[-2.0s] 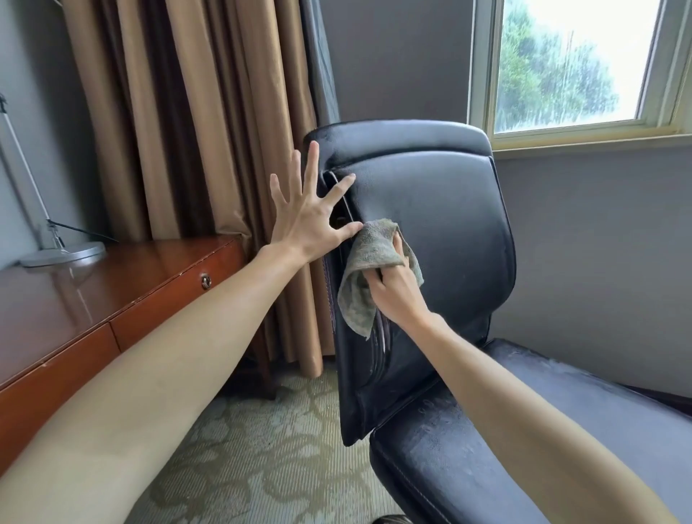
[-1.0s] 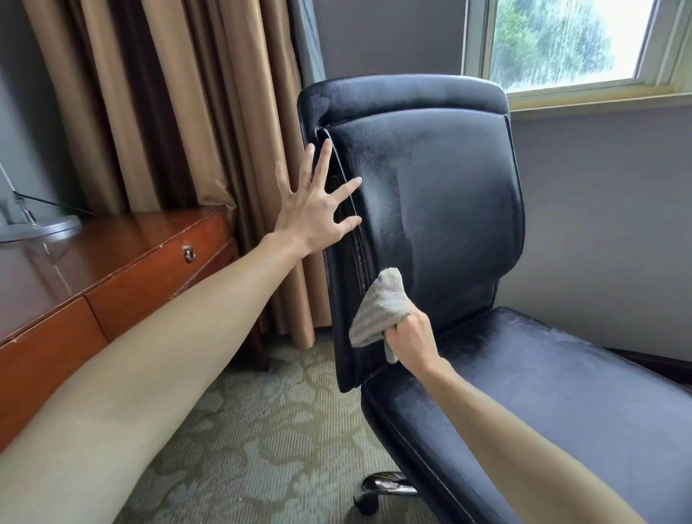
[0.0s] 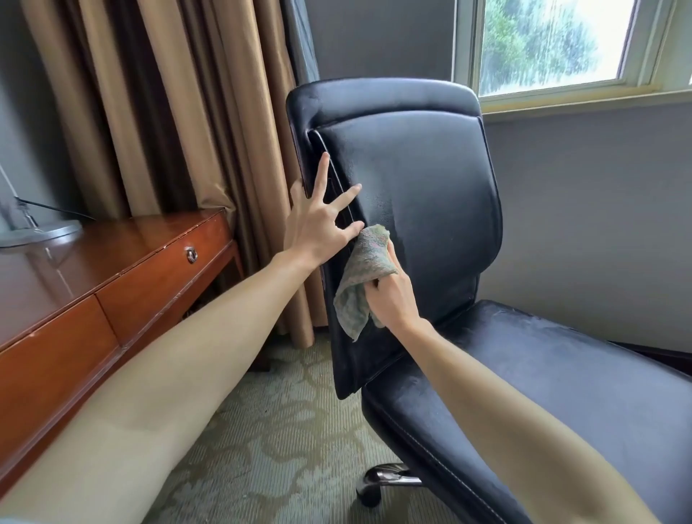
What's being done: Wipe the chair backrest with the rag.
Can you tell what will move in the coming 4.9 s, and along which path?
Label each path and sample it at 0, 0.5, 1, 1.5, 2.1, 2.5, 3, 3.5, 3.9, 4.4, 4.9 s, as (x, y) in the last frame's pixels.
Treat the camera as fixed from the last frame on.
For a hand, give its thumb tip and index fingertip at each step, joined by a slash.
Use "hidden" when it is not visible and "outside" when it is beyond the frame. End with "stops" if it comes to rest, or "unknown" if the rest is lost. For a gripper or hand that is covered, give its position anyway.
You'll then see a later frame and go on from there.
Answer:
gray-green rag: (363, 272) (368, 293) (383, 314) (373, 320) (373, 274) (368, 253) (346, 231) (310, 142) (305, 156) (320, 162) (321, 156)
left hand: (361, 223)/(358, 186) (363, 236)/(355, 189) (363, 237)/(354, 189) (361, 241)/(352, 194) (359, 232)/(352, 190) (333, 191)/(325, 146) (315, 190)/(316, 155) (298, 164)/(277, 112) (252, 138)/(250, 131) (296, 138)/(289, 116) (313, 135)/(281, 98)
right hand: (367, 272)/(377, 230) (381, 303)/(371, 312) (403, 333)/(396, 338) (382, 342)/(375, 353) (370, 263)/(371, 250) (375, 260)/(356, 251) (366, 243)/(340, 234) (306, 142)/(289, 113) (303, 147)/(282, 106) (314, 145)/(305, 93) (333, 164)/(347, 130)

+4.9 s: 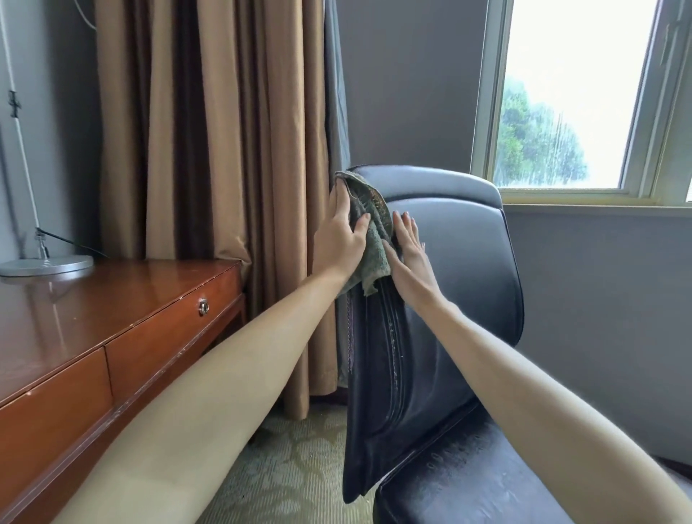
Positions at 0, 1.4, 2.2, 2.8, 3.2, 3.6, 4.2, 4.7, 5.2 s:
gray-green rag: (368, 232) (370, 313) (359, 335) (366, 307) (363, 321) (365, 337) (367, 400) (364, 414) (360, 391)
left hand: (364, 213)/(338, 176) (353, 290)/(354, 255) (355, 300)/(353, 284) (364, 283)/(336, 254) (356, 288)/(352, 267) (355, 300)/(350, 259) (363, 358)/(363, 320) (365, 374)/(359, 335) (360, 348)/(351, 299)
right hand: (378, 241)/(393, 210) (395, 299)/(395, 243) (376, 285)/(391, 243) (382, 315)/(401, 264) (379, 328)/(399, 270) (384, 346)/(400, 281) (383, 366)/(408, 295) (384, 365)/(404, 298) (385, 367)/(406, 300)

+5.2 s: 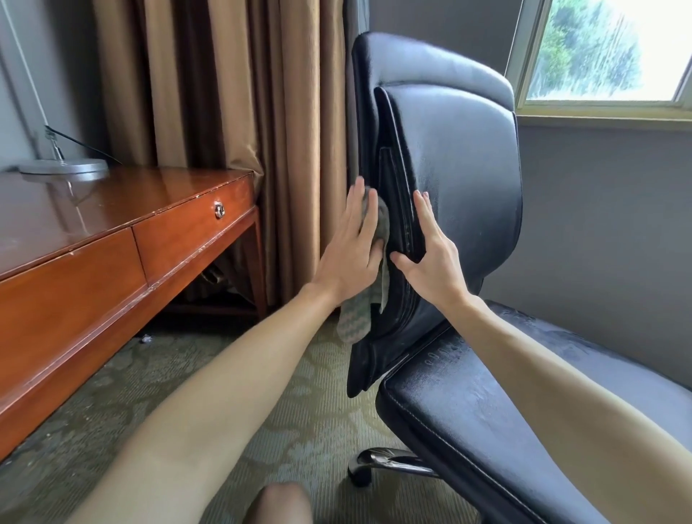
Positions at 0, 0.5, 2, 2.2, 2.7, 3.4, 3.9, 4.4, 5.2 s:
gray-green rag: (370, 276) (373, 299) (376, 318) (378, 321) (371, 323) (392, 287) (439, 221) (436, 223) (433, 246)
left hand: (372, 239)/(366, 187) (370, 270)/(355, 232) (363, 311)/(365, 272) (364, 307)/(365, 269) (366, 280)/(350, 241) (399, 256)/(395, 242) (415, 221)/(418, 182) (410, 232)/(415, 186) (411, 228)/(410, 176)
right hand: (395, 255)/(421, 190) (396, 255)/(424, 190) (397, 270)/(432, 230) (401, 272)/(431, 231) (406, 317)/(413, 326) (409, 266)/(397, 265) (432, 211)/(443, 195) (424, 221)/(436, 200) (418, 251)/(431, 226)

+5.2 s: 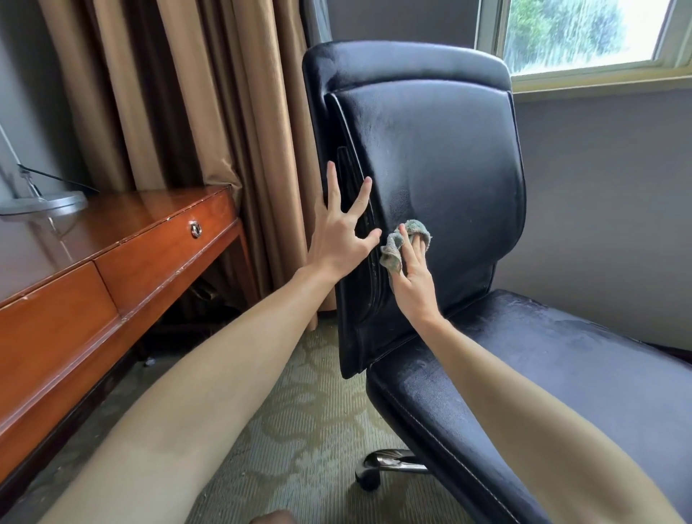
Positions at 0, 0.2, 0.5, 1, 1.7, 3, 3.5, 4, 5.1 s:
gray-green rag: (403, 244) (402, 250) (405, 270) (407, 272) (403, 284) (400, 344) (399, 343) (422, 329) (404, 326)
left hand: (376, 229)/(368, 176) (375, 235)/(365, 184) (377, 258)/(373, 202) (390, 260)/(376, 200) (390, 256)/(371, 196) (396, 313)/(379, 262) (390, 344)/(382, 289) (429, 376)/(411, 340) (403, 377)/(398, 349)
right hand: (388, 252)/(399, 224) (387, 257)/(397, 229) (394, 276)/(402, 247) (399, 276)/(393, 267) (398, 291)/(398, 271) (406, 345)/(400, 340) (403, 344)/(393, 337) (417, 336)/(408, 332) (396, 332)/(391, 329)

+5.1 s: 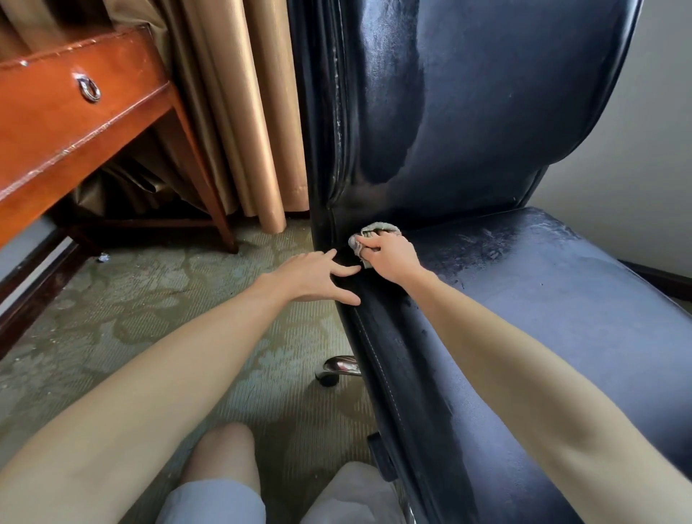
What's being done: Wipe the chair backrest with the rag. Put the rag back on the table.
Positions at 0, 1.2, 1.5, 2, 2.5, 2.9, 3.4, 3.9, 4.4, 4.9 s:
gray-green rag: (371, 239) (415, 238) (415, 234) (406, 235) (409, 243) (448, 231) (537, 101) outside outside hidden
left hand: (360, 300)/(360, 266) (394, 290)/(371, 247) (394, 282)/(375, 240) (389, 283)/(372, 244) (391, 272)/(377, 235) (403, 240)/(384, 219) (430, 77)/(413, 59) outside unknown
right hand: (361, 246)/(356, 241) (412, 247)/(409, 233) (416, 242)/(406, 233) (405, 240)/(398, 234) (416, 248)/(406, 241) (478, 212)/(457, 205) (582, 55)/(544, 76) outside outside unknown

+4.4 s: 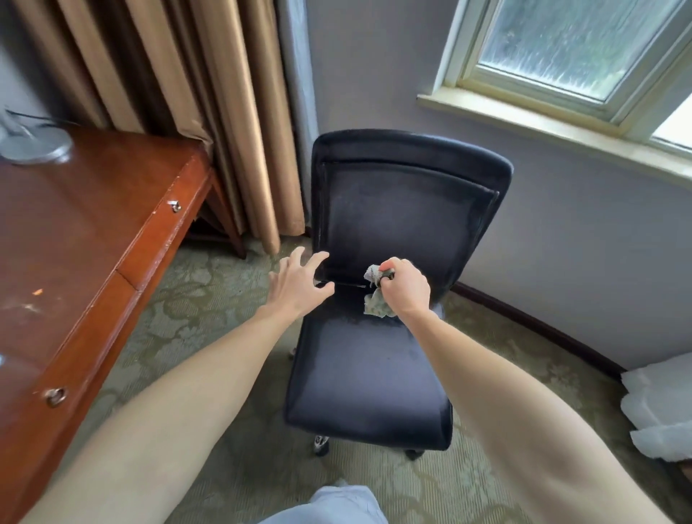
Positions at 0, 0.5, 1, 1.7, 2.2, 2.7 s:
gray-green rag: (377, 292) (207, 321) outside outside outside outside
left hand: (330, 282)/(325, 252) (148, 340)/(134, 305) outside outside outside outside
right hand: (391, 278)/(380, 270) (215, 306)/(199, 296) outside outside outside outside

